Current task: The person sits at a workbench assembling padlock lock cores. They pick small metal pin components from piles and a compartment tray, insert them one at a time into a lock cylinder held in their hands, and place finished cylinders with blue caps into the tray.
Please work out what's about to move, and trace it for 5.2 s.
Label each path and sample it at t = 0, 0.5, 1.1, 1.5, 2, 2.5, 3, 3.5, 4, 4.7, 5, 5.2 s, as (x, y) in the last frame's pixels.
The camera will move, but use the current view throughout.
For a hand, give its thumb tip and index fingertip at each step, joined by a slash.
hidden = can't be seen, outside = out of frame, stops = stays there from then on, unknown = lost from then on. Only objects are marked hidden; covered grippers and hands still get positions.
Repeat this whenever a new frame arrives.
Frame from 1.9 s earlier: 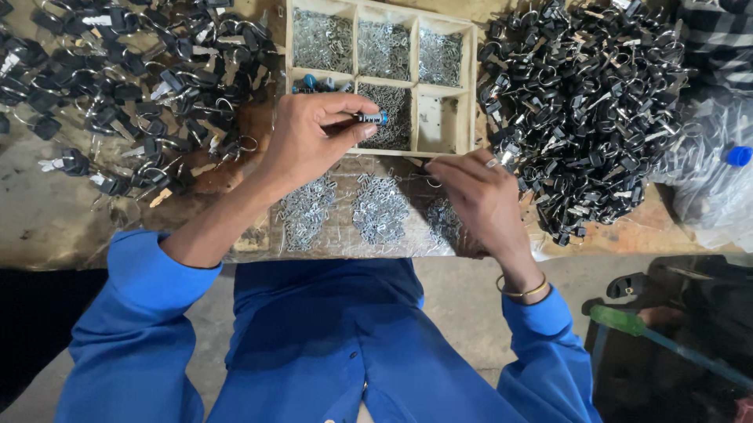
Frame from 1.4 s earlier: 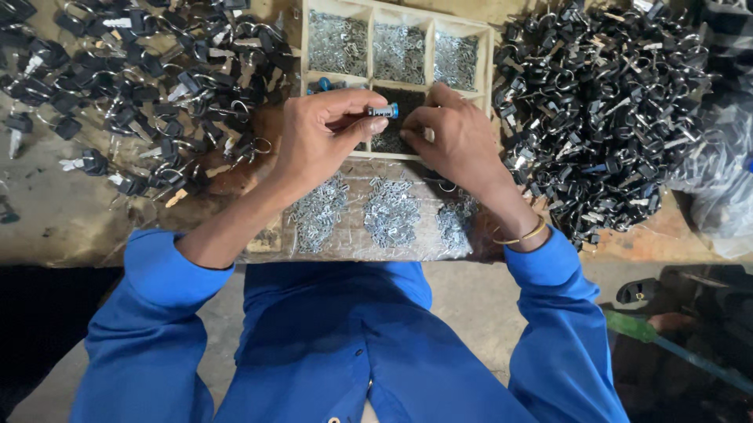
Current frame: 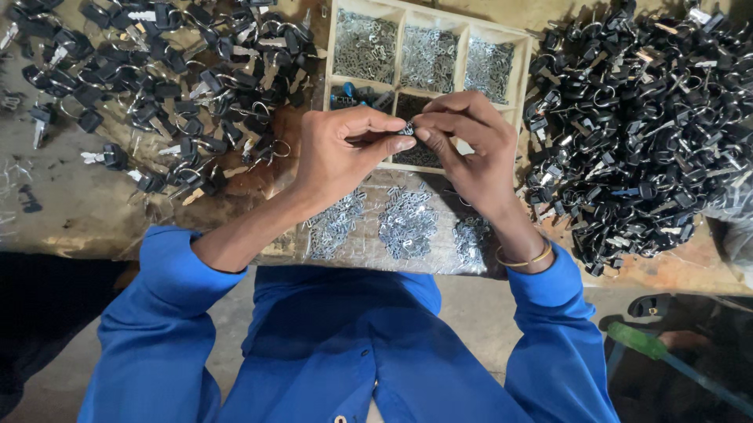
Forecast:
right hand: (420, 127)/(420, 117) (421, 136)/(417, 126) (432, 115)/(444, 110) (417, 132)/(411, 123) (417, 137)/(418, 125) (420, 132)/(421, 120) (424, 132)/(420, 123) (432, 127)/(424, 114) (430, 123)/(434, 117) (426, 136)/(425, 123) (424, 146)/(414, 127) (425, 146)/(411, 124)

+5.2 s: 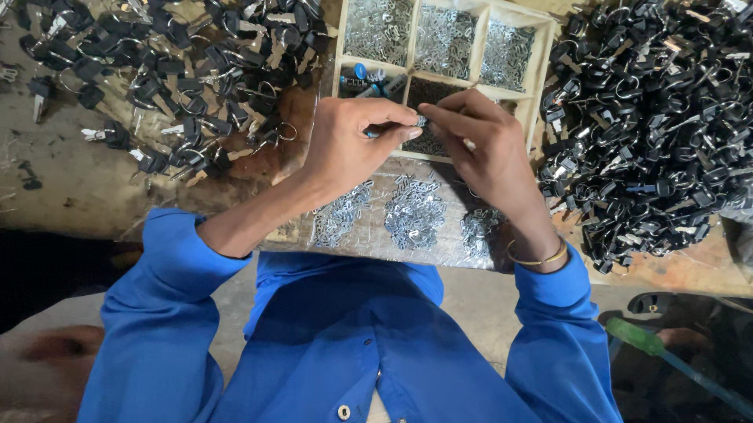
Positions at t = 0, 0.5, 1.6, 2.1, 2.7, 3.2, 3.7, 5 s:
metal lock cylinder with blue cap: (420, 121) (422, 116) (361, 250) (374, 270) (378, 267) (380, 272) (373, 272) (367, 268)
left hand: (414, 130)/(414, 117) (412, 124)/(409, 113) (353, 260)/(344, 245) (368, 281)/(364, 267) (370, 277)/(366, 264) (370, 282)/(371, 274) (365, 283)/(361, 269) (362, 280)/(356, 267)
right hand: (437, 131)/(424, 107) (483, 110)/(487, 92) (419, 279)/(432, 268) (422, 283)/(429, 282) (388, 277)/(405, 258) (391, 289)/(397, 286) (390, 278)/(394, 260) (372, 282)/(366, 264)

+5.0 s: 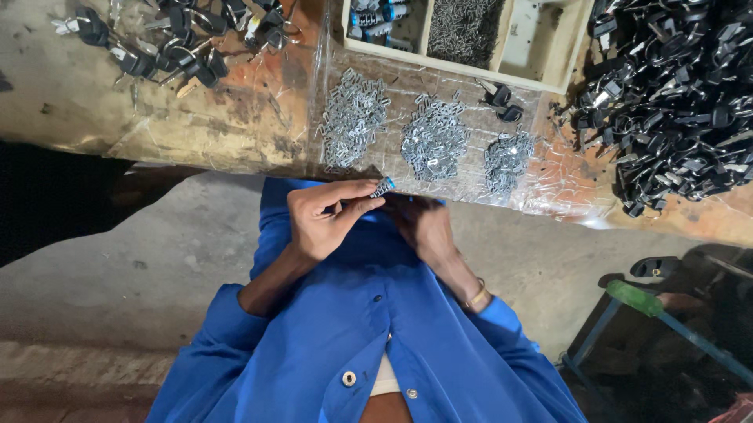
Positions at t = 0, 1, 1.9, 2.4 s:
metal lock cylinder with blue cap: (381, 188) (388, 190) (396, 198) (396, 194)
left hand: (375, 201)/(369, 186) (383, 201)/(377, 188) (388, 210)/(384, 196) (389, 207)/(384, 192)
right hand: (385, 209)/(379, 188) (415, 214)/(413, 205) (468, 195)/(487, 176) (450, 213)/(454, 209)

